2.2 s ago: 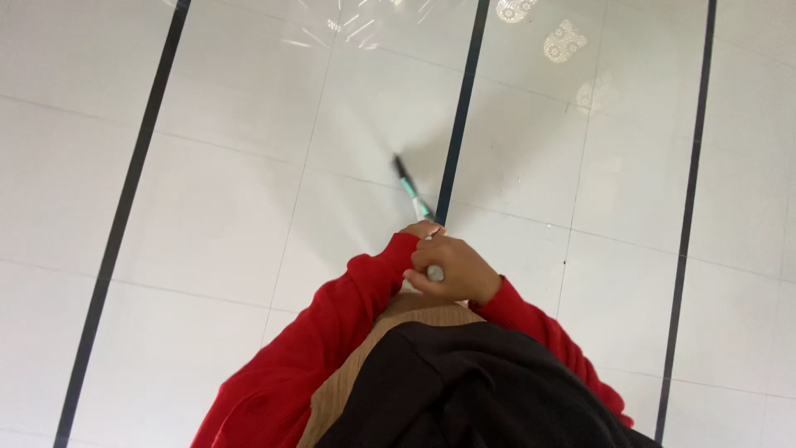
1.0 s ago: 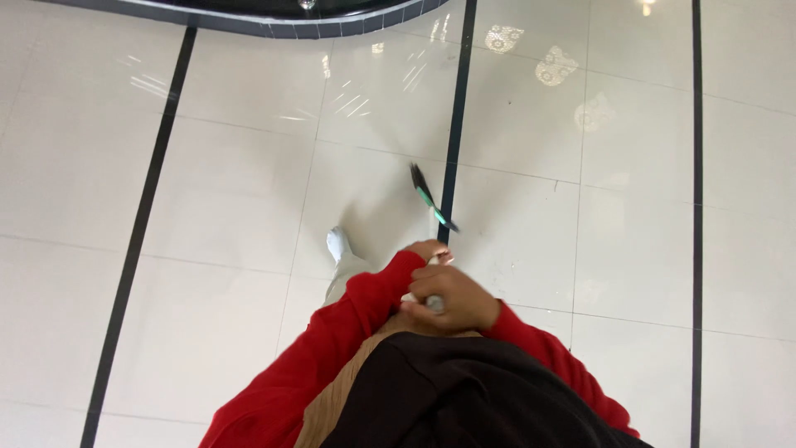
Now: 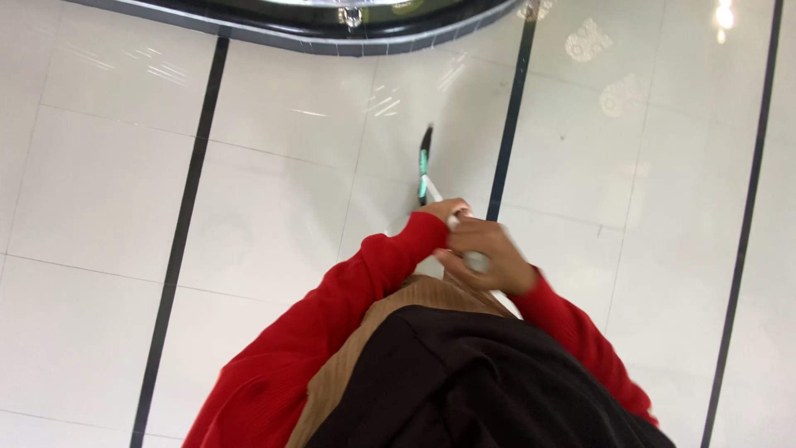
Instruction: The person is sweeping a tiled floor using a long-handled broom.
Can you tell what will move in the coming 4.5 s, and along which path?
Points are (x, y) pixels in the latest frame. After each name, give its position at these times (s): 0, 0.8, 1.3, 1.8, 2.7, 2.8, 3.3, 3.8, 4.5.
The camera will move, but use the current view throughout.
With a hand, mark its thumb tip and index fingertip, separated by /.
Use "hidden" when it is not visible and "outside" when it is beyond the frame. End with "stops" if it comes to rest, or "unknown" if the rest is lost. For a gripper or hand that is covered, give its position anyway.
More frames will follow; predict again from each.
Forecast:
broom with white handle and green head: (437, 195) (472, 82) outside outside (469, 111) (441, 146) (466, 181) (516, 279) (590, 354)
left hand: (459, 233)/(465, 217) (500, 131)/(501, 115) (473, 53)/(479, 42) (495, 40)/(508, 38) (416, 182)/(416, 191) (382, 195)/(383, 210) (415, 215)/(415, 210) (442, 296)/(435, 308) (512, 375)/(514, 376)
right hand: (442, 256)/(456, 265) (507, 101)/(515, 114) outside/(546, 0) outside (433, 124)/(415, 121) (408, 126)/(417, 143) (413, 175)/(401, 178) (511, 291)/(498, 294) (563, 437)/(545, 418)

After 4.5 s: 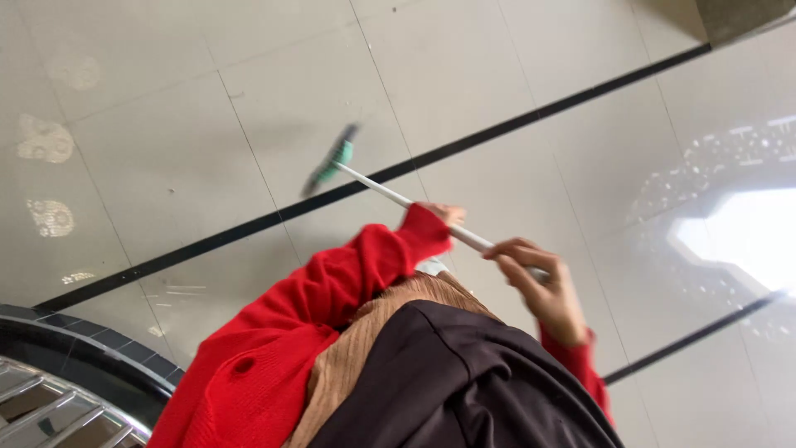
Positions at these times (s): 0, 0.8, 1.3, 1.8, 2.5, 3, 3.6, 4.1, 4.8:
broom with white handle and green head: (398, 198) (474, 126) (572, 47) outside outside outside outside outside outside
left hand: (455, 230)/(455, 228) (495, 162)/(497, 159) (571, 114)/(575, 107) (530, 47)/(530, 40) (616, 4)/(615, 2) (757, 8)/outside outside outside outside
right hand: (500, 260)/(490, 272) (559, 175)/(558, 184) (603, 33)/(595, 45) outside outside outside outside outside outside

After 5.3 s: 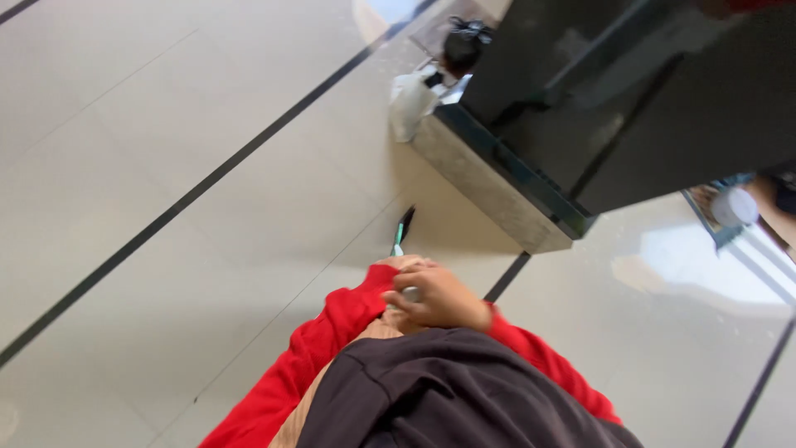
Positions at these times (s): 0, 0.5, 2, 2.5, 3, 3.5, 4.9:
broom with white handle and green head: (398, 250) (266, 234) outside (240, 39) (363, 262) (316, 362) outside
left hand: (420, 275)/(419, 273) (321, 245)/(321, 244) (332, 33)/(326, 24) (283, 34)/(281, 30) (308, 189)/(302, 194) (303, 297)/(301, 304) outside
right hand: (389, 301)/(396, 295) (340, 241)/(334, 245) outside outside (250, 134)/(268, 133) (316, 335)/(318, 318) outside

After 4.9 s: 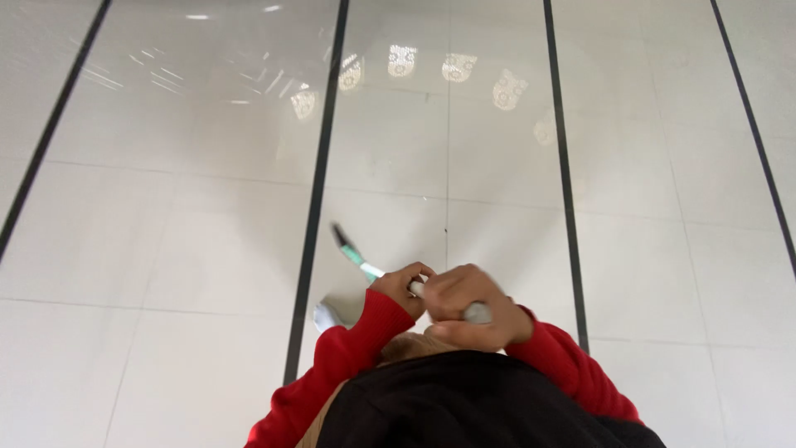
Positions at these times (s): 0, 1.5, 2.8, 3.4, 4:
broom with white handle and green head: (377, 273) (233, 124) (206, 33) (170, 16) outside
left hand: (426, 292)/(429, 281) (287, 147)/(286, 142) (259, 82)/(260, 83) (234, 76)/(238, 78) outside
right hand: (442, 334)/(475, 330) (248, 97)/(257, 112) outside outside outside

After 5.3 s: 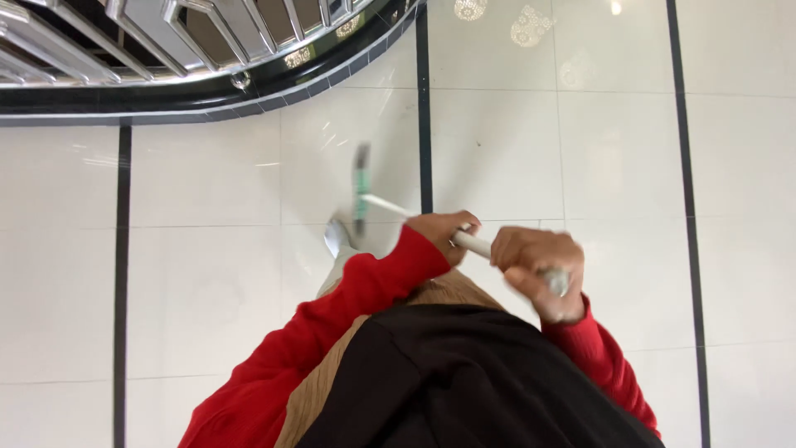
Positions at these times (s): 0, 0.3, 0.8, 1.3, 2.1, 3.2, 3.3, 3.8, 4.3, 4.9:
broom with white handle and green head: (408, 214) (277, 181) (301, 92) (225, 93) outside (313, 37) (302, 77) (343, 155) (363, 227) (438, 242)
left hand: (462, 237)/(471, 228) (339, 201)/(343, 186) (360, 146)/(371, 131) (288, 123)/(293, 111) outside (288, 135)/(293, 144) (279, 160)/(279, 168) (313, 198)/(309, 204) (308, 254)/(303, 271) (375, 269)/(377, 271)
right hand: (514, 273)/(523, 288) (336, 185)/(339, 196) (318, 108)/(331, 129) (267, 59)/(271, 66) outside (208, 7)/(208, 12) (223, 69)/(233, 78) (256, 177)/(273, 178) (317, 204)/(322, 219) (355, 263)/(349, 253)

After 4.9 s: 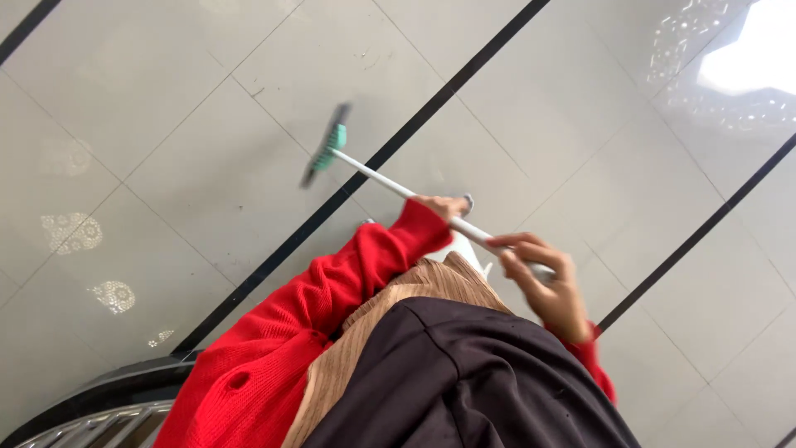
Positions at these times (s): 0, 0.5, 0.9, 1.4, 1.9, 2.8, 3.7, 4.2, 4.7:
broom with white handle and green head: (400, 189) (474, 128) (510, 65) outside outside outside outside outside outside
left hand: (457, 217)/(456, 213) (505, 164)/(501, 161) (532, 101)/(540, 94) (523, 56)/(524, 54) outside outside outside outside outside
right hand: (502, 258)/(495, 267) (538, 156)/(530, 156) (627, 94)/(613, 103) outside outside outside outside outside outside

